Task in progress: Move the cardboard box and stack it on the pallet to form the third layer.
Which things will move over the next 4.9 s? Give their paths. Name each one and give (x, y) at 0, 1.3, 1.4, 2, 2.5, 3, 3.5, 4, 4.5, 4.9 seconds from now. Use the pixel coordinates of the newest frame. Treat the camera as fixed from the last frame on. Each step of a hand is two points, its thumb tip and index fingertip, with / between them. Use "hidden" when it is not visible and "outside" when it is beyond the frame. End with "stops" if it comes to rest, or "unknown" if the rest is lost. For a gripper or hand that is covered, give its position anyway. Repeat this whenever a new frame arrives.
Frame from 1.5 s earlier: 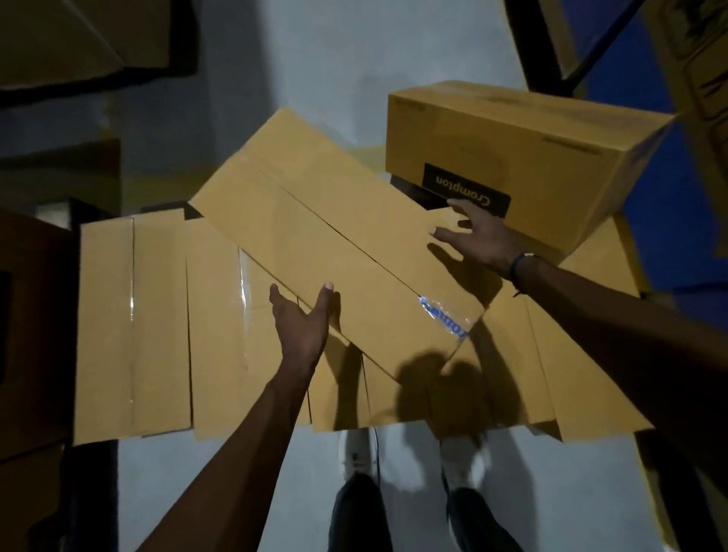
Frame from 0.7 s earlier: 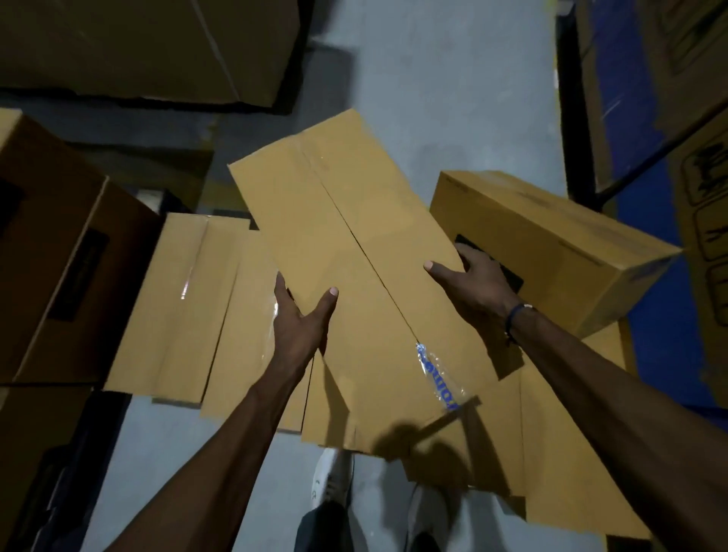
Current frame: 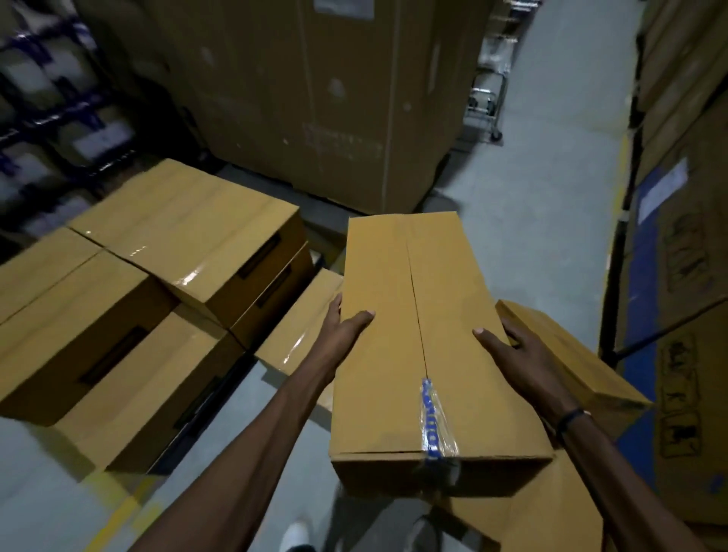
cardboard box with blue-printed tape: (419, 336) (127, 424) (94, 436) outside outside outside (57, 365) (94, 365) (110, 367) (113, 367)
left hand: (372, 311)/(347, 292) outside outside outside outside outside outside/(41, 313) (38, 351)/(77, 322) (56, 359)/(81, 328) (58, 358)/(80, 330)
right hand: (482, 325)/(488, 311) outside/(97, 478) outside/(46, 499) outside outside outside (2, 379)/(62, 367) (55, 381)/(103, 369) (73, 388)/(116, 376) (81, 390)/(121, 376)

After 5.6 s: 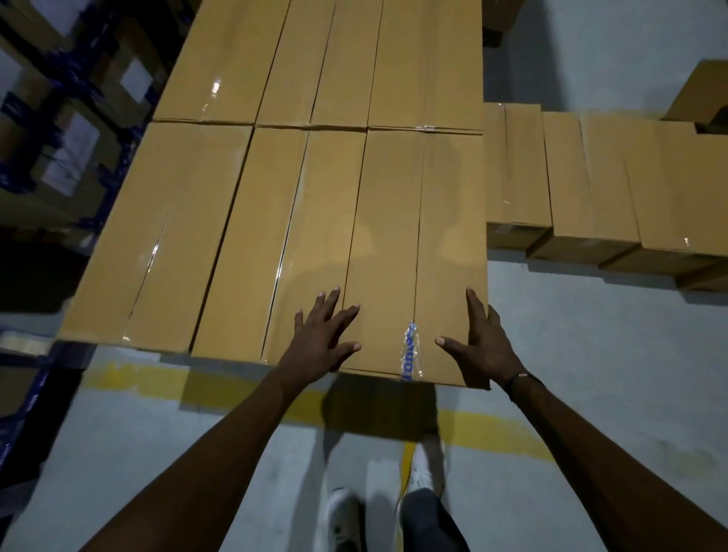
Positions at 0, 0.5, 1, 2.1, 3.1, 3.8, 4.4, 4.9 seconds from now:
left hand: (360, 342)/(355, 303) (346, 378)/(353, 310) (346, 376)/(352, 309) (254, 387)/(270, 330) (194, 361)/(196, 319) (189, 359)/(199, 316) (181, 361)/(194, 337) outside
right hand: (436, 340)/(470, 290) (439, 358)/(474, 318) (447, 358)/(479, 320) (329, 385)/(335, 326) (326, 375)/(326, 320) (335, 371)/(328, 320) (310, 386)/(316, 349) (344, 434)/(388, 360)

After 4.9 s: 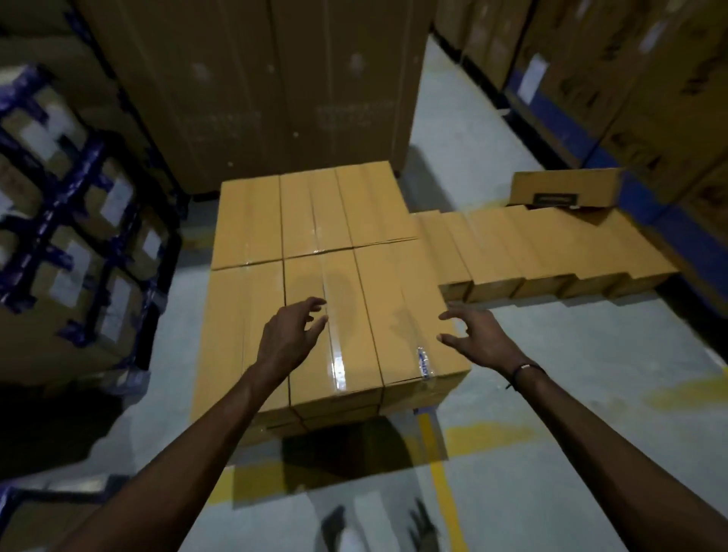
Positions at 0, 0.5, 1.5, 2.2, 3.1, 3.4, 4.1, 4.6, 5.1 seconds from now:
cardboard box with clear tape: (440, 250) (440, 250) (440, 250) (440, 250) (440, 250) (440, 250) (434, 244) (434, 244) (444, 228)
left hand: (328, 315)/(326, 301) (469, 260)/(467, 249) (542, 182)/(538, 176) (500, 157)/(497, 153) (446, 216)/(441, 214) (436, 239)/(428, 236) (431, 258)/(415, 246) (430, 252)/(412, 246) (437, 229)/(415, 226)
right hand: (438, 338)/(440, 319) (655, 325)/(661, 311) (663, 205)/(663, 196) (582, 158)/(580, 151) (483, 206)/(480, 202) (465, 234)/(464, 230) (454, 251)/(456, 246) (450, 244)/(457, 245) (459, 222)/(463, 221)

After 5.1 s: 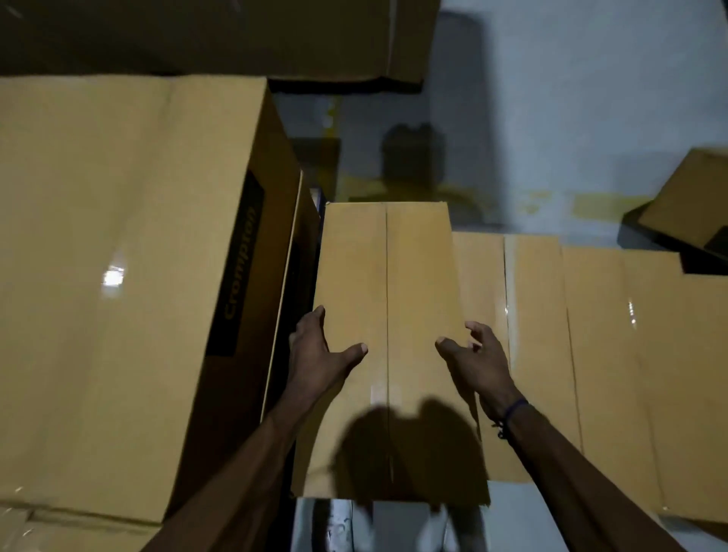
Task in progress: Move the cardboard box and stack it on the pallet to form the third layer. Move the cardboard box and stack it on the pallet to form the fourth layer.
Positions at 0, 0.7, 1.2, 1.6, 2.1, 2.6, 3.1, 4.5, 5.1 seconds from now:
cardboard box with clear tape: (388, 347) (549, 311) hidden hidden hidden hidden hidden hidden outside

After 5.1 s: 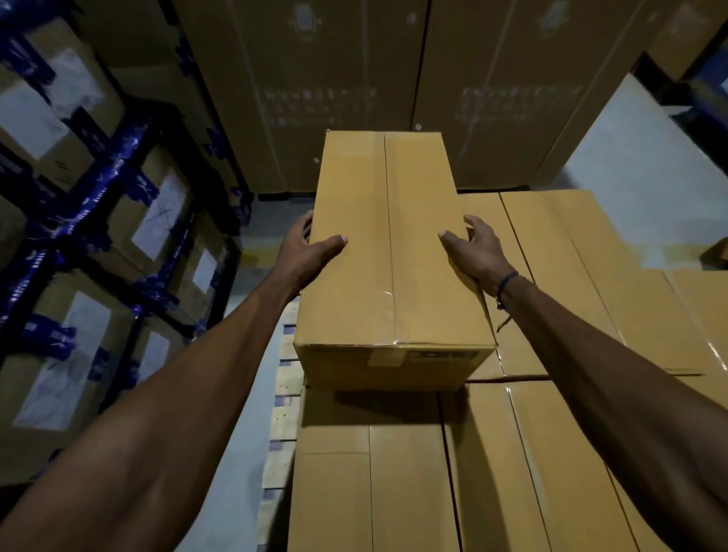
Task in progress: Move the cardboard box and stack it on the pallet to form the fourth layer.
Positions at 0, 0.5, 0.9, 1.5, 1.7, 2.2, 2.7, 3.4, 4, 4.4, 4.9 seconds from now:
cardboard box with clear tape: (390, 241) (373, 237) (375, 241) (369, 237) (372, 235) (370, 237) (356, 240) stops
left hand: (345, 238)/(321, 214) (326, 242)/(308, 218) (324, 246)/(297, 221) (304, 319)/(283, 296) (303, 320)/(293, 299) (299, 327)/(287, 305) (296, 368)/(269, 316) unknown
right hand: (441, 233)/(463, 217) (421, 230)/(440, 212) (424, 240)/(442, 220) (437, 317)/(449, 281) (438, 324)/(451, 285) (438, 325)/(454, 289) (462, 338)/(466, 298) unknown

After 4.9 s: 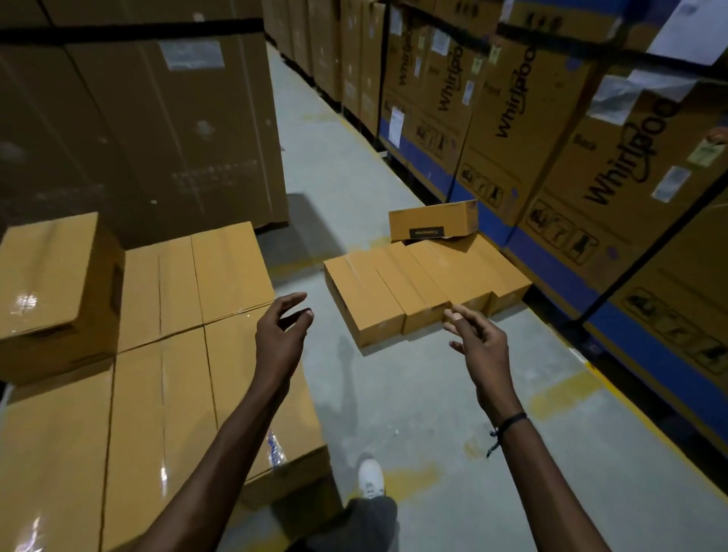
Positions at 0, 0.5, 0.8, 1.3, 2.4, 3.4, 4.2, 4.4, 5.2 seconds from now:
cardboard box with clear tape and creased top: (363, 293) (363, 293) (363, 293) (363, 293) (364, 291) (363, 291) (362, 293) (361, 292) (354, 228)
left hand: (307, 312)/(304, 293) (348, 236)/(344, 225) (348, 225)/(345, 216) (355, 260)/(351, 257) (359, 304)/(345, 292) (357, 303)/(344, 291) (358, 295)/(341, 287) (357, 294)/(340, 285) (347, 218)/(321, 211)
right hand: (456, 317)/(451, 307) (441, 223)/(438, 221) (418, 204)/(416, 203) (393, 241)/(391, 237) (378, 292)/(380, 284) (376, 290)/(381, 282) (373, 290)/(377, 280) (372, 288)/(376, 277) (367, 210)/(370, 201)

